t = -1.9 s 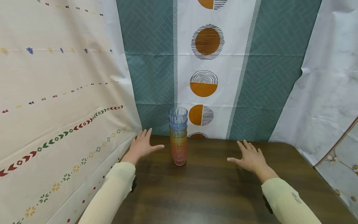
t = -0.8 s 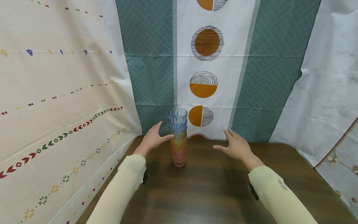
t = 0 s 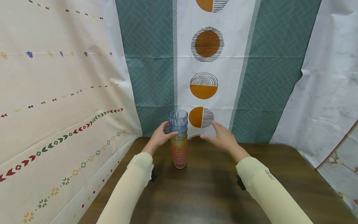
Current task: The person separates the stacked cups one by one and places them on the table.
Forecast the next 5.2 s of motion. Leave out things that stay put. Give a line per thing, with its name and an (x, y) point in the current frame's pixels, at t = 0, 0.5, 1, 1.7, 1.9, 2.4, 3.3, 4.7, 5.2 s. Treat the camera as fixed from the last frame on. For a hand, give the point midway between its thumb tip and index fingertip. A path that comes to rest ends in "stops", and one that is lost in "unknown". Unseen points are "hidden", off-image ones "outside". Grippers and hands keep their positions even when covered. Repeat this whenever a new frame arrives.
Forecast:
blue translucent cup: (178, 121) (178, 121) (178, 121) (179, 121) (179, 122) (179, 115) (207, 104) (218, 149) (216, 159)
right hand: (205, 128) (198, 122) (190, 117) (181, 116) (181, 116) (183, 108) (209, 97) (221, 145) (218, 156)

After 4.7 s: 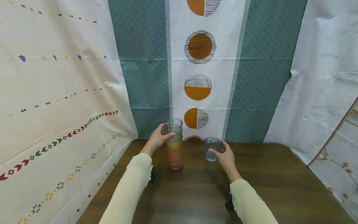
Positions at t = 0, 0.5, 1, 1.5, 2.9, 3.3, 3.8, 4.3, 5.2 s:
blue translucent cup: (213, 149) (210, 158) (209, 162) (209, 163) (206, 162) stops
right hand: (215, 145) (212, 156) (212, 160) (212, 161) (214, 145) (206, 135) (195, 128) (185, 125) (174, 124)

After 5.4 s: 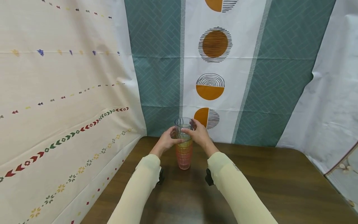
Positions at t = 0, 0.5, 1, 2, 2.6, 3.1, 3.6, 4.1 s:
blue translucent cup: (184, 128) (185, 125) (190, 120) (222, 127) (241, 145) (247, 152) (246, 161) (243, 168)
right hand: (185, 123) (186, 119) (192, 113) (225, 122) (246, 140) (251, 148) (249, 156) (245, 163)

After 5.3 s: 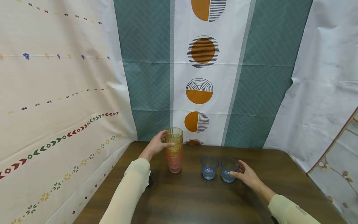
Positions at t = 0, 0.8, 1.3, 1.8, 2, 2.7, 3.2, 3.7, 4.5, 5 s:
yellow translucent cup: (175, 139) (175, 139) (175, 139) (175, 139) (175, 139) (175, 139) (174, 139) (174, 138) (175, 130) (186, 128)
right hand: (234, 167) (229, 144) (215, 137) (204, 131) (199, 131) (185, 133) (177, 133) (176, 133) (177, 125) (189, 122)

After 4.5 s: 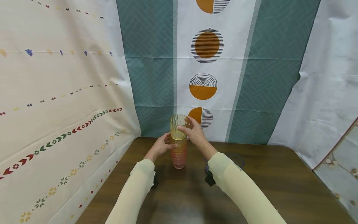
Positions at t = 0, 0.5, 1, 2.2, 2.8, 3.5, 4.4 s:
yellow translucent cup: (179, 127) (189, 125) (206, 125) (249, 139) (255, 150) (257, 162) (255, 170)
right hand: (181, 121) (193, 119) (210, 119) (255, 135) (261, 146) (262, 158) (259, 167)

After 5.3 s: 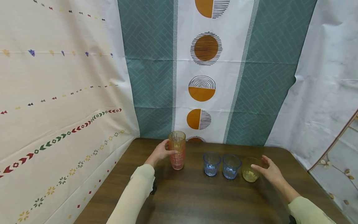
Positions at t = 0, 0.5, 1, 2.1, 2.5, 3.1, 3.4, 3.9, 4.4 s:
yellow translucent cup: (177, 142) (177, 142) (177, 142) (177, 142) (177, 142) (177, 141) (177, 141) (177, 140) (180, 134)
right hand: (257, 161) (252, 148) (234, 139) (199, 134) (187, 137) (179, 137) (178, 138) (179, 136) (183, 130)

